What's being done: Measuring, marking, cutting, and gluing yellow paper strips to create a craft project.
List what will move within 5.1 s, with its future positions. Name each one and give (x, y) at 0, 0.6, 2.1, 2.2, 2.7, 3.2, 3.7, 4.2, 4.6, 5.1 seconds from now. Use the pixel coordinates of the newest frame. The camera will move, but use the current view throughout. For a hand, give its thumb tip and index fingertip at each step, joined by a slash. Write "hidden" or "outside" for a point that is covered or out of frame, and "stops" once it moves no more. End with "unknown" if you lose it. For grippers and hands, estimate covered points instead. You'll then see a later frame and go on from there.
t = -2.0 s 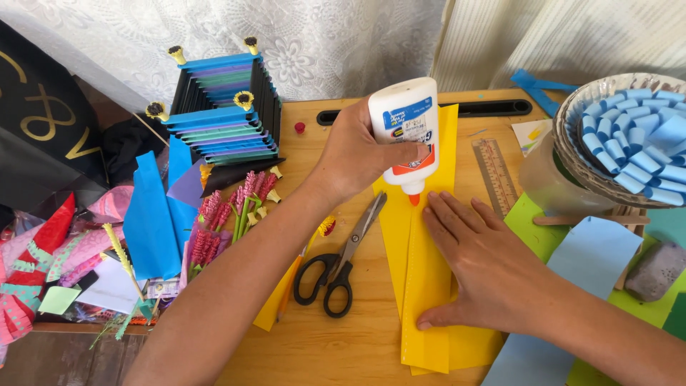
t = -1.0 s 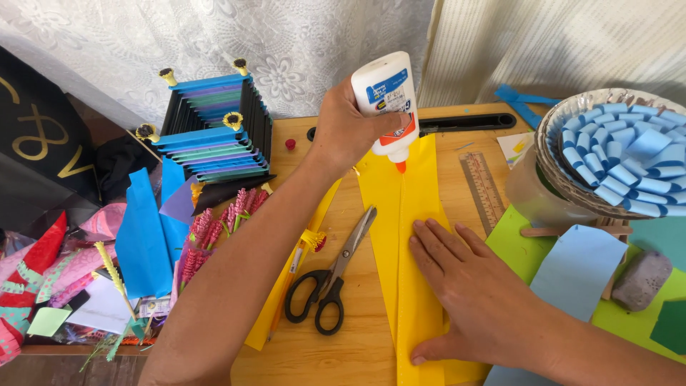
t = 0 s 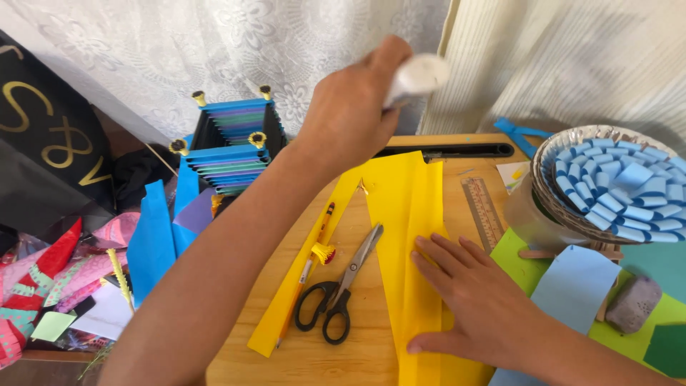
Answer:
white glue bottle with orange tip: (413, 80) (299, 149) (304, 162) stops
long folded yellow paper strip: (424, 268) (427, 274) (433, 271) (435, 270) (434, 270) (436, 270) (430, 261) (435, 250) (433, 237) (430, 237)
left hand: (386, 106)/(402, 67) (288, 171)/(312, 168) (424, 180)/(422, 182) (425, 176)/(423, 182) (426, 182)/(425, 183) (431, 183)/(430, 187) (426, 178)/(428, 178) (430, 172)/(434, 171) (419, 155)/(427, 157) (405, 150)/(414, 151)
right hand: (407, 350)/(412, 254) (451, 244)/(428, 230) (465, 203)/(469, 168) (466, 201)/(471, 167) (466, 200)/(471, 167) (466, 199)/(470, 169) (472, 184)/(470, 162) (463, 161)/(465, 128) (448, 136)/(453, 91) (434, 148)/(457, 92)

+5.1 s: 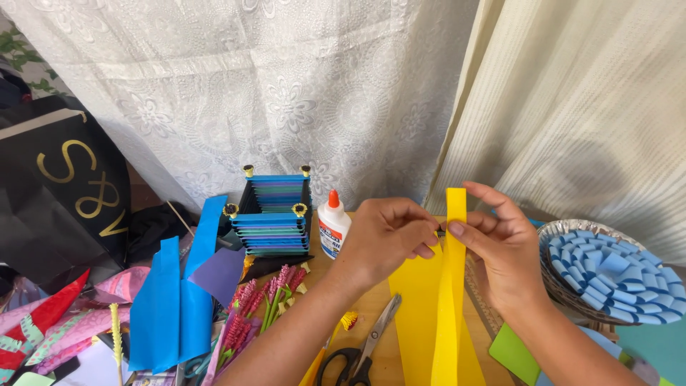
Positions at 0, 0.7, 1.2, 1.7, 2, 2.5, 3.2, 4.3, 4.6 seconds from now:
long folded yellow paper strip: (450, 306) (448, 293) (438, 266) (437, 281) (432, 287) (427, 287) (424, 289) (423, 281) (423, 272)
left hand: (431, 228)/(438, 230) (420, 183)/(431, 174) (449, 152)/(444, 152) (465, 165)/(458, 166) (461, 165)/(451, 166) (457, 168)/(456, 169) (459, 164)/(452, 168) (418, 139)/(422, 154) (400, 131)/(404, 147)
right hand: (451, 228)/(467, 185) (453, 204)/(476, 185) (448, 183)/(487, 150) (464, 189)/(499, 138) (458, 185)/(494, 130) (458, 190)/(493, 134) (457, 192)/(490, 133) (429, 202)/(456, 136) (418, 211)/(449, 137)

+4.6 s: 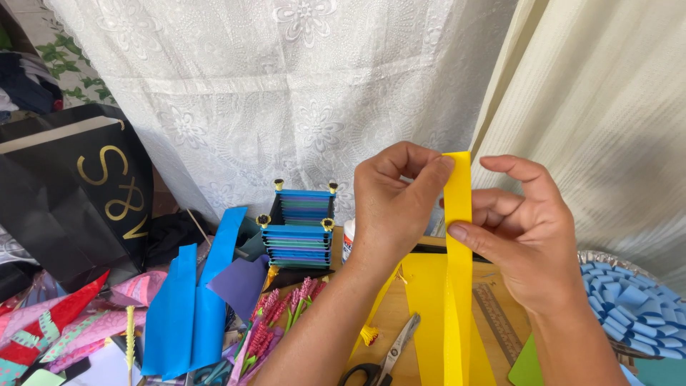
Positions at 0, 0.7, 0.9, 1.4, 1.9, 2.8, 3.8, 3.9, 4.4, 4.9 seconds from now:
long folded yellow paper strip: (458, 289) (468, 296) (467, 294) (463, 284) (461, 278) (459, 279) (457, 279) (455, 280) (456, 274) (457, 273)
left hand: (442, 158)/(444, 172) (446, 168)/(446, 180) (445, 167)/(447, 179) (452, 172)/(448, 184) (442, 166)/(442, 179) (436, 166)/(436, 179) (433, 159)/(434, 172) (430, 158)/(431, 172) (421, 153)/(422, 167) (415, 152)/(419, 164)
right hand: (453, 232)/(484, 167) (461, 240)/(452, 195) (458, 236)/(448, 200) (460, 231)/(455, 198) (456, 230)/(479, 220) (454, 232)/(478, 219) (447, 232)/(475, 226) (447, 232)/(474, 225) (446, 234)/(470, 224) (443, 236)/(469, 227)

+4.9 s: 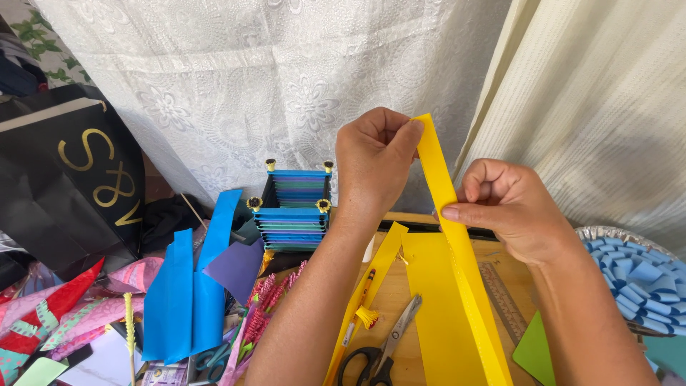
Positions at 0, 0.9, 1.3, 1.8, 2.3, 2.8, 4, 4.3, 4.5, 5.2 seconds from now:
long folded yellow paper strip: (461, 253) (469, 238) (464, 232) (462, 230) (463, 229) (466, 225) (461, 213) (461, 211) (461, 212) (468, 206)
left hand: (414, 122)/(419, 135) (465, 168)/(452, 184) (453, 158)/(440, 173) (450, 154)/(437, 171) (450, 154)/(437, 170) (455, 152)/(441, 169) (448, 160)/(438, 173) (448, 160)/(438, 173) (448, 159)/(438, 172) (461, 172)/(453, 185)
right hand: (446, 214)/(474, 203) (464, 191)/(492, 186) (458, 193)/(485, 188) (455, 195)/(482, 190) (455, 196)/(482, 192) (459, 194)/(487, 188) (457, 191)/(482, 185) (456, 193)/(482, 185) (456, 193)/(482, 186) (463, 188)/(492, 181)

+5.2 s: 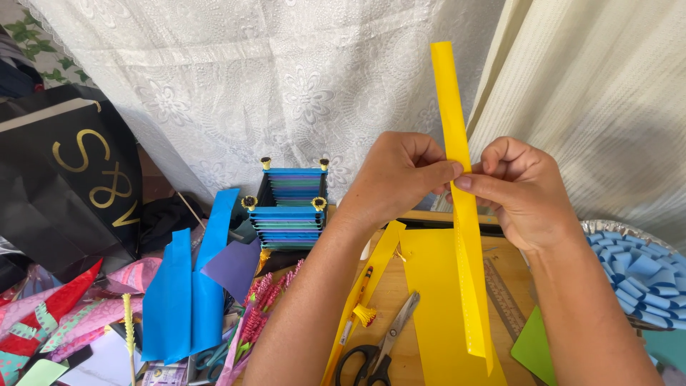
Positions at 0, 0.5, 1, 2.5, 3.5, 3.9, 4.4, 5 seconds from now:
long folded yellow paper strip: (464, 202) (453, 199) (453, 198) (462, 186) (451, 181) (453, 180) (453, 179) (457, 172)
left hand: (456, 167)/(448, 181) (442, 157)/(433, 174) (442, 156)/(431, 172) (456, 167)/(446, 179) (442, 156)/(434, 171) (443, 156)/(435, 170) (443, 155)/(435, 170) (451, 171)/(442, 182)
right hand: (459, 184)/(489, 177) (452, 188)/(476, 182) (451, 190)/(475, 183) (460, 182)/(488, 175) (453, 188)/(477, 178) (453, 188)/(478, 179) (454, 187)/(479, 180) (458, 181)/(484, 174)

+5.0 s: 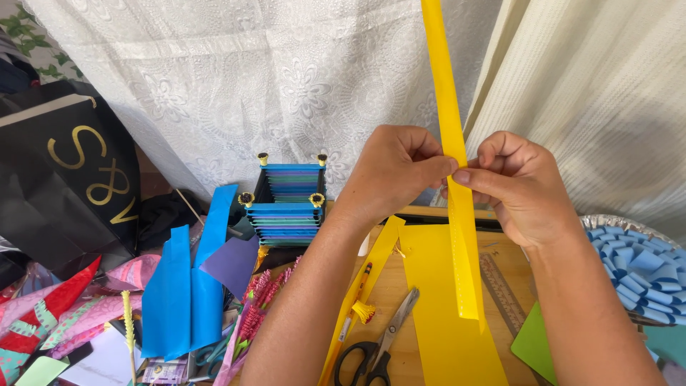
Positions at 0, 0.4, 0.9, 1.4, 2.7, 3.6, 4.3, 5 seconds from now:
long folded yellow paper strip: (457, 167) (447, 161) (445, 161) (447, 161) (441, 144) (446, 135) (440, 132) (439, 124)
left hand: (450, 166)/(441, 177) (438, 152)/(432, 165) (437, 151)/(429, 165) (438, 151)/(429, 166) (435, 149)/(429, 161) (440, 157)/(432, 171) stops
right hand: (458, 176)/(485, 169) (452, 183)/(474, 174) stops

